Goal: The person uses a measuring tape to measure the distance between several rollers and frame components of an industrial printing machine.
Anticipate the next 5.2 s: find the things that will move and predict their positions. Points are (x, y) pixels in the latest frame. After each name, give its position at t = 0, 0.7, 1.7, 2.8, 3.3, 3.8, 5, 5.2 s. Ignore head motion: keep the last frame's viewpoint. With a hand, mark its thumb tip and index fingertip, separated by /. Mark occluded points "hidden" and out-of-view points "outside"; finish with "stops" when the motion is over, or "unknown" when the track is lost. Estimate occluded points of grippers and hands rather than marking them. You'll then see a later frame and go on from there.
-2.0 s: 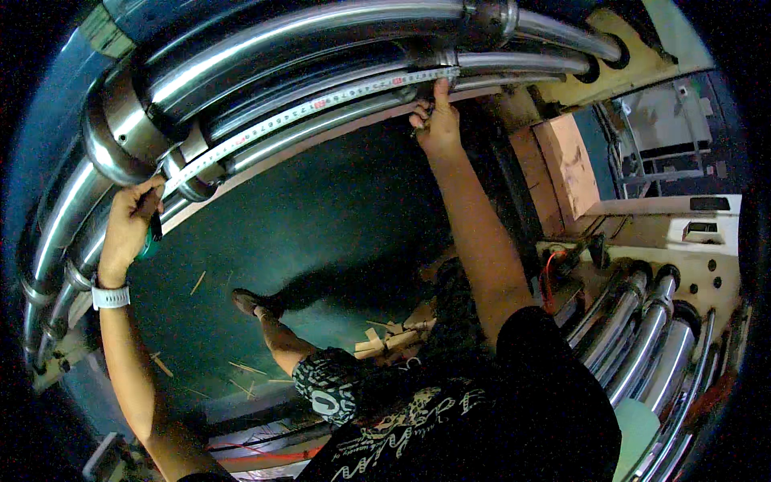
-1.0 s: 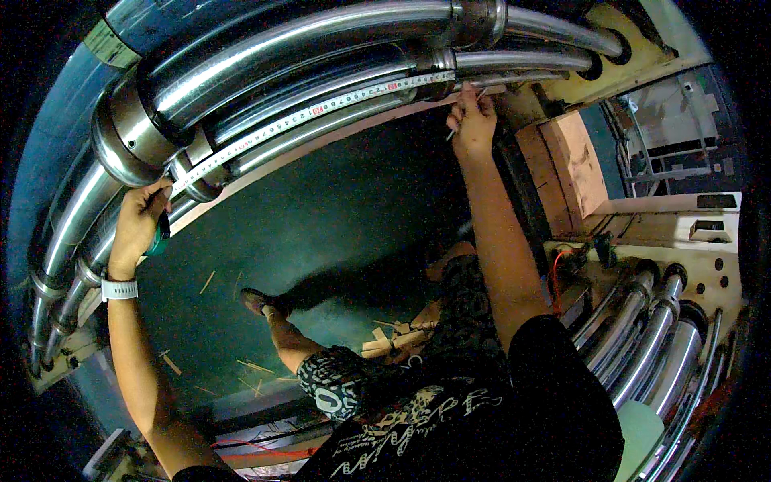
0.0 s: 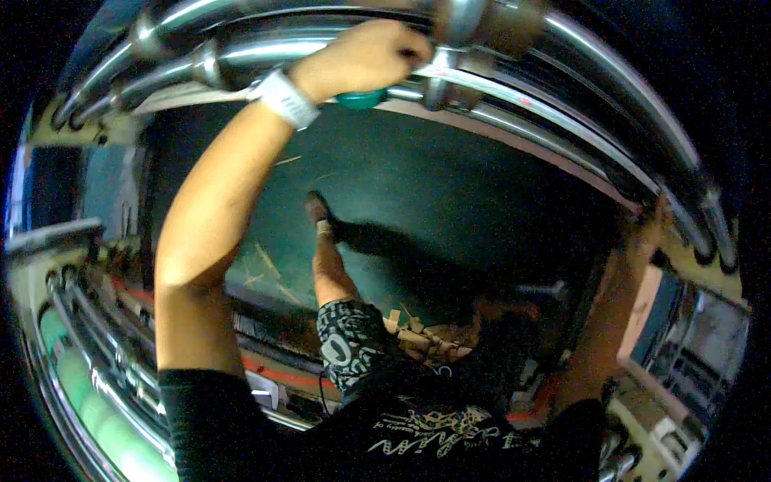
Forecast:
green tape measure with white blade: (536, 105) (540, 121) (532, 110) (528, 105) (524, 105) (531, 107) (494, 212) (516, 185)
metal hex key: hidden (583, 198) hidden hidden hidden hidden (633, 178) (651, 200)
left hand: (402, 66)/(410, 61) (390, 62)/(386, 70) (407, 71)/(411, 66) (408, 73)/(416, 73) (406, 73)/(415, 75) (411, 71)/(420, 70) (407, 161)/(412, 162) (384, 142)/(396, 138)
right hand: (658, 192)/(653, 186) (626, 179)/(611, 177) (657, 198)/(653, 189) (657, 191)/(652, 189) (655, 187)/(651, 189) (658, 190)/(655, 194) (631, 187)/(631, 181) (647, 199)/(641, 197)

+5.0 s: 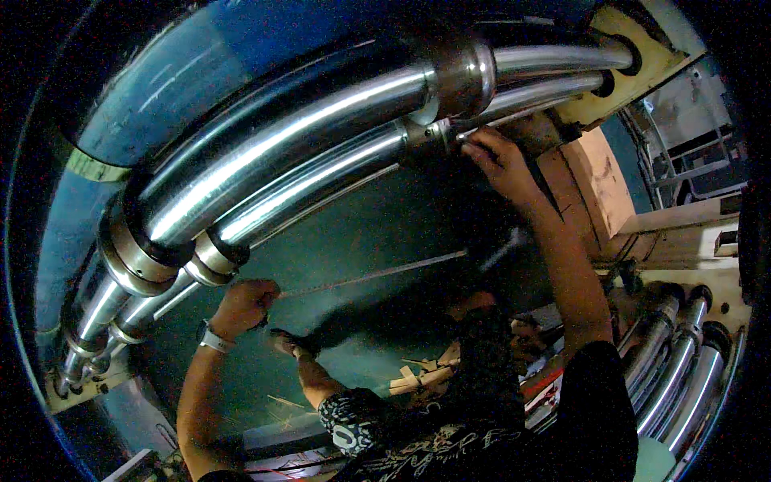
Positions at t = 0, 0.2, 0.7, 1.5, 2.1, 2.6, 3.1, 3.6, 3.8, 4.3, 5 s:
green tape measure with white blade: (361, 278) (355, 251) (317, 216) (304, 207) (290, 216) (292, 209) (288, 207) (288, 213) (293, 209) (296, 208) (304, 210)
metal hex key: (466, 136) (507, 133) (466, 138) (443, 198) hidden hidden hidden hidden (472, 167) (456, 183) (435, 204)
left hand: (265, 298)/(269, 295) (230, 310)/(233, 302) (194, 309)/(193, 316) (193, 282)/(194, 284) (193, 282)/(194, 273) (203, 274)/(203, 267) (202, 269)/(204, 264) (195, 272)/(197, 264) (192, 275)/(195, 278) (198, 275)/(201, 265) (194, 278)/(197, 278)
right hand: (469, 148)/(468, 140) (500, 139)/(496, 140) (462, 144)/(462, 148) (462, 138)/(434, 154) (470, 129)/(473, 127) (477, 124)/(478, 126) (474, 124)/(482, 133) (477, 128)/(483, 120) (469, 123)/(475, 126) (483, 131)/(484, 130) (459, 148)/(439, 157)

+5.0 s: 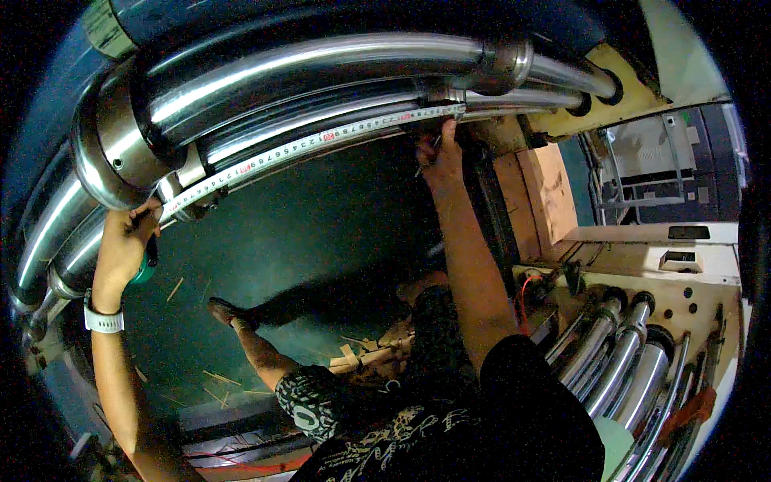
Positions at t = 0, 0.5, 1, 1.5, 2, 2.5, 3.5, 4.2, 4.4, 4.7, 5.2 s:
green tape measure with white blade: (301, 146) (297, 146) (282, 151) (291, 145) (286, 147) (289, 187) (327, 268) (278, 266) (303, 218) (341, 109) (281, 100)
metal hex key: (419, 170) (415, 169) hidden hidden hidden (491, 115) (447, 107) (440, 122) (487, 134) (563, 69) (565, 70)
left hand: (154, 212)/(157, 212) (152, 215)/(155, 216) (150, 213)/(153, 205) (165, 206)/(169, 199) (166, 201)/(170, 198) (164, 250)/(166, 245) (238, 306)/(244, 300) (174, 340)/(175, 335) (123, 326)/(124, 327) (85, 239)/(86, 256) (79, 208)/(86, 191)
right hand: (454, 121)/(430, 127) (448, 121)/(427, 129) (470, 108)/(472, 108) (476, 101)/(475, 109) (479, 103)/(479, 114) (479, 122)/(470, 123) (457, 110)/(467, 108) (436, 135)/(426, 143) (470, 143)/(462, 146) (538, 83)/(532, 82) (522, 77)/(523, 75)

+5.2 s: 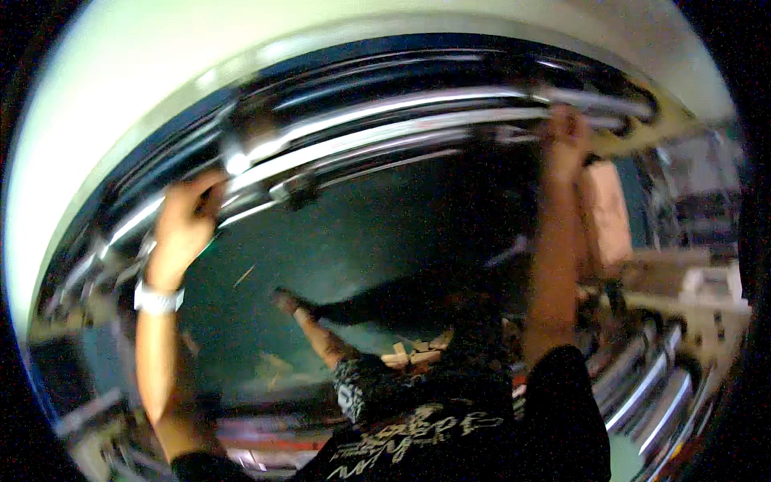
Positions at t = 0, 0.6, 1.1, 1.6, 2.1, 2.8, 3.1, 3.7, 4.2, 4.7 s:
green tape measure with white blade: (373, 136) (372, 132) (374, 128) (320, 223) (136, 358) (126, 338) (116, 338) (116, 343) (105, 359) (90, 309)
metal hex key: (585, 104) (586, 104) (588, 99) (385, 122) (145, 233) (79, 291) (77, 296) (70, 281) (91, 257) hidden
large steel shaft collar: hidden (66, 286) (66, 286) (66, 286) (66, 286) (55, 290) (50, 296) (44, 304) (56, 295) (41, 309)
left hand: (219, 188)/(226, 178) (239, 176)/(243, 174) (233, 181)/(237, 177) (177, 317)/(177, 307) (126, 407)/(129, 408) (114, 363)/(115, 364) (102, 357)/(104, 359) (101, 364)/(102, 363) (102, 386)/(103, 387) (84, 325)/(87, 321)
right hand: (553, 111)/(555, 109) (567, 103)/(569, 115) (572, 100)/(569, 102) (538, 131)/(553, 110) (151, 250)/(161, 242) (69, 276)/(73, 272) (69, 279)/(72, 277) (69, 271)/(69, 285) (89, 259)/(94, 254) (97, 287)/(98, 274)

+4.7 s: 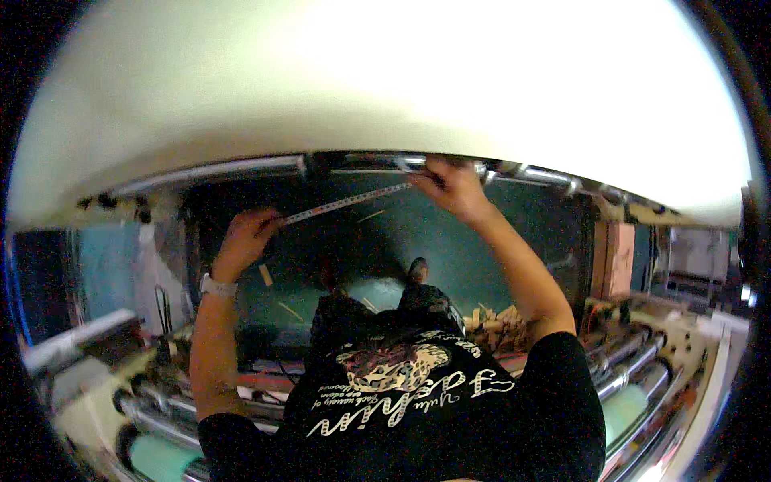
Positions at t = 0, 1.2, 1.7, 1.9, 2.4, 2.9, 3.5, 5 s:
green tape measure with white blade: (343, 202) (423, 156) (413, 151) (415, 146) (420, 145) (419, 147) (417, 142) (414, 142)
large steel shaft collar: (318, 165) (318, 165) (318, 165) (317, 163) (315, 169) (320, 163) (321, 159) (322, 144)
left hand: (281, 223)/(279, 218) (345, 157)/(336, 141) (309, 160)/(304, 140) (332, 162)/(326, 109) (335, 169)/(334, 103) (331, 167)/(329, 107) (327, 167)/(325, 106) (310, 151)/(304, 152)
right hand: (417, 182)/(425, 169) (551, 165)/(551, 158) (553, 164)/(550, 165) (555, 164)/(552, 168) (557, 162)/(554, 171) (555, 161)/(556, 174) (556, 162)/(555, 172) (558, 165)/(555, 166)

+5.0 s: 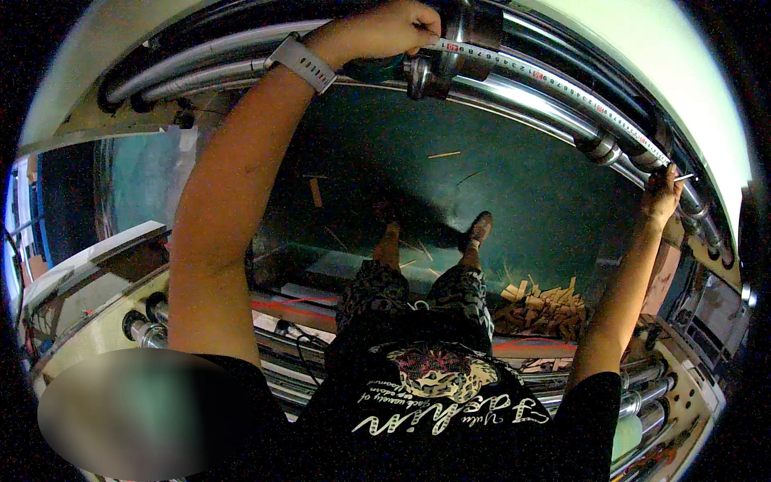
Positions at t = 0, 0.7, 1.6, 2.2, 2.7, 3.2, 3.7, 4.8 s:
green tape measure with white blade: (552, 80) (553, 79) (467, 127) (370, 183) (367, 173) (360, 173) (374, 163) (347, 180)
metal hex key: (684, 177) (685, 180) (605, 115) (494, 66) (501, 67) (495, 76) (501, 77) (447, 118)
large steel shaft collar: (467, 34) (467, 34) (467, 34) (467, 34) (467, 32) (475, 33) (487, 37) (494, 49)
left hand: (434, 45)/(423, 46) (441, 38)/(430, 44) (340, 122)/(342, 115) (286, 213)/(285, 209) (288, 198)/(290, 197) (279, 192)/(279, 195) (293, 185)/(294, 183) (278, 214)/(278, 206)
right hand: (672, 167)/(669, 166) (671, 170)/(666, 171) (635, 154)/(635, 150) (516, 76)/(524, 70) (526, 66)/(530, 58) (498, 91)/(499, 107) (497, 83)/(495, 110) (459, 130)/(466, 133)

